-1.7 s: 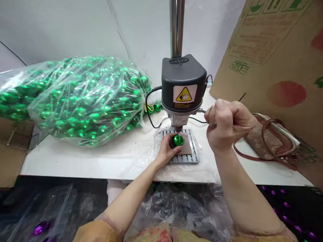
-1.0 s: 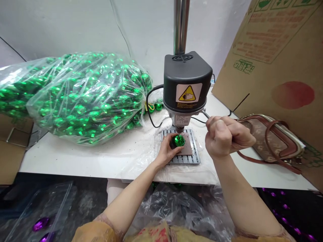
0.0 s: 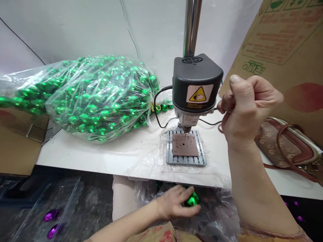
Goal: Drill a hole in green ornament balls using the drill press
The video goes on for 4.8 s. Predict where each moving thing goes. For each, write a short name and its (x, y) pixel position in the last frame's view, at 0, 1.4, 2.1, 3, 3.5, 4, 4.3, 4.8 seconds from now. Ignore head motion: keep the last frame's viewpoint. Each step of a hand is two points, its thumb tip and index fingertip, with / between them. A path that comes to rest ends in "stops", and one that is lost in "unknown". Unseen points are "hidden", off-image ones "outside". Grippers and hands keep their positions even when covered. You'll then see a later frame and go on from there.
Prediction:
drill press feed lever: (220, 108) (218, 102) (221, 110) (222, 110) (224, 109) (220, 111) (217, 114) (216, 117)
green ornament ball: hidden (156, 115) (168, 162) (178, 137) (184, 139) (185, 141) stops
left hand: (190, 208)/(200, 206) (162, 115)/(158, 112) (159, 161)/(164, 150) (179, 138)/(174, 132) (187, 143)/(180, 133) (189, 146)/(183, 135) stops
right hand: (232, 78)/(239, 102) (231, 79)/(234, 104) (233, 73)/(243, 99) (241, 72)/(241, 99) (239, 70)/(242, 102) (239, 84)/(239, 110) (236, 105)/(238, 128) (228, 122)/(233, 137)

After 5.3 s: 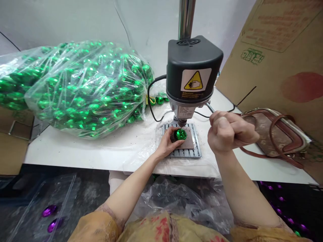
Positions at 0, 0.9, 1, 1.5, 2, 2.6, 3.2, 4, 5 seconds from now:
drill press feed lever: (211, 110) (215, 100) (216, 100) (213, 97) (211, 97) (214, 97) (216, 99) (218, 100) (216, 101)
green ornament ball: (181, 135) (181, 189) (179, 180) hidden hidden hidden hidden hidden hidden
green ornament ball: hidden hidden hidden hidden hidden (148, 118) (148, 134) (175, 131) (181, 135)
left hand: (184, 141)/(179, 129) (179, 201)/(188, 198) (160, 164)/(163, 166) unknown
right hand: (218, 123)/(225, 137) (235, 69)/(234, 97) (235, 70)/(232, 98) (229, 73)/(232, 102) (227, 74)/(230, 103) (228, 75)/(228, 105) (232, 74)/(233, 103) (237, 69)/(236, 101) (235, 76)/(236, 106)

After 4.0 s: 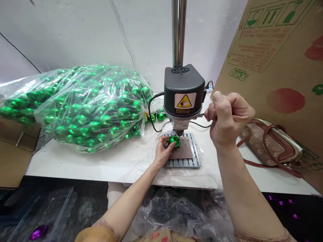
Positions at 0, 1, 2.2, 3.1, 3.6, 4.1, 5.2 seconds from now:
drill press feed lever: (206, 115) (205, 116) (203, 122) (204, 115) (203, 114) (202, 113) (206, 114)
green ornament ball: (174, 141) (180, 145) (180, 144) (172, 199) hidden hidden hidden
green ornament ball: (161, 116) (161, 116) (161, 116) (161, 116) (161, 116) (157, 119) (175, 141)
left hand: (175, 141)/(169, 138) (183, 150)/(178, 139) (183, 150)/(178, 139) (176, 204)/(180, 195) (155, 126)/(158, 124) (164, 123)/(160, 117) (177, 145)/(174, 137)
right hand: (216, 92)/(220, 115) (216, 97)/(221, 119) (208, 132)/(216, 146) (215, 91)/(221, 111) (216, 93)/(220, 114) (215, 94)/(219, 113) (216, 94)/(220, 115)

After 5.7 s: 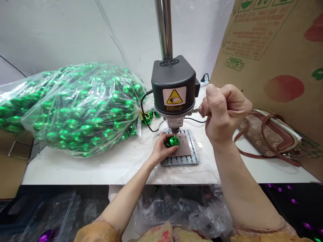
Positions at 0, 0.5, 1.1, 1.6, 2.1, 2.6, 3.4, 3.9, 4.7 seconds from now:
drill press feed lever: (200, 110) (200, 110) (198, 115) (199, 117) (199, 108) (198, 107) (197, 107) (198, 107) (200, 108)
green ornament ball: (174, 142) (177, 141) (175, 142) (176, 141) (173, 142) (174, 192) hidden hidden hidden
green ornament ball: hidden hidden hidden hidden hidden hidden (147, 122) (160, 145) (177, 142)
left hand: (177, 145)/(174, 136) (182, 146)/(175, 137) (182, 146)/(175, 137) (182, 146)/(175, 137) (180, 145)/(172, 138) (180, 216)/(184, 201) (153, 125)/(149, 117) (159, 147)/(156, 139) (180, 146)/(174, 136)
right hand: (209, 88)/(215, 110) (209, 89)/(216, 111) (209, 115)/(218, 133) (205, 127)/(215, 141) (203, 80)/(215, 104) (204, 79)/(214, 100) (206, 79)/(212, 100) (208, 78)/(214, 100) (211, 75)/(213, 101)

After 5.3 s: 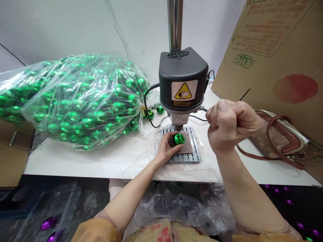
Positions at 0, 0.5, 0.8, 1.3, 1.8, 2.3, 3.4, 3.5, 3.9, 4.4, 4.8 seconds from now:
green ornament ball: (179, 139) (179, 139) (179, 139) (179, 138) (187, 204) hidden hidden hidden hidden hidden hidden
green ornament ball: hidden hidden hidden hidden hidden hidden (146, 120) (140, 127) (169, 137) (175, 137) (179, 139)
left hand: (183, 144)/(177, 134) (183, 145)/(176, 134) (183, 145)/(176, 134) (183, 143)/(176, 134) (185, 211)/(190, 207) (142, 171)/(147, 172) (150, 119)/(144, 116) (145, 126)/(139, 122) (169, 137)/(165, 133) (177, 139)/(173, 132) (182, 144)/(177, 134)
right hand: (220, 101)/(227, 123) (217, 117)/(223, 134) (215, 121)/(223, 137) unknown

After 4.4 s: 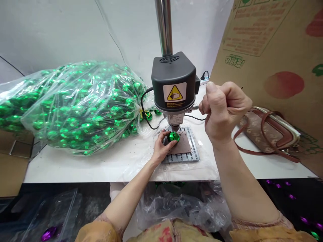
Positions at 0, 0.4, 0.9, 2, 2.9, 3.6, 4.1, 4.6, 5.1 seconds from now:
green ornament ball: hidden hidden hidden hidden (147, 116) (143, 131) (165, 139) (172, 138) (175, 138)
left hand: (175, 140)/(171, 133) (181, 144)/(175, 134) (181, 144)/(176, 135) (181, 143)/(175, 134) (145, 132)/(148, 131) (142, 128)/(141, 125) (169, 141)/(163, 133) (176, 142)/(170, 133) (181, 142)/(174, 133)
right hand: (209, 85)/(215, 108) (210, 84)/(215, 108) (210, 104)/(218, 123) (207, 108)/(215, 129) (208, 83)/(211, 105) (208, 83)/(212, 106) (208, 82)/(215, 107) stops

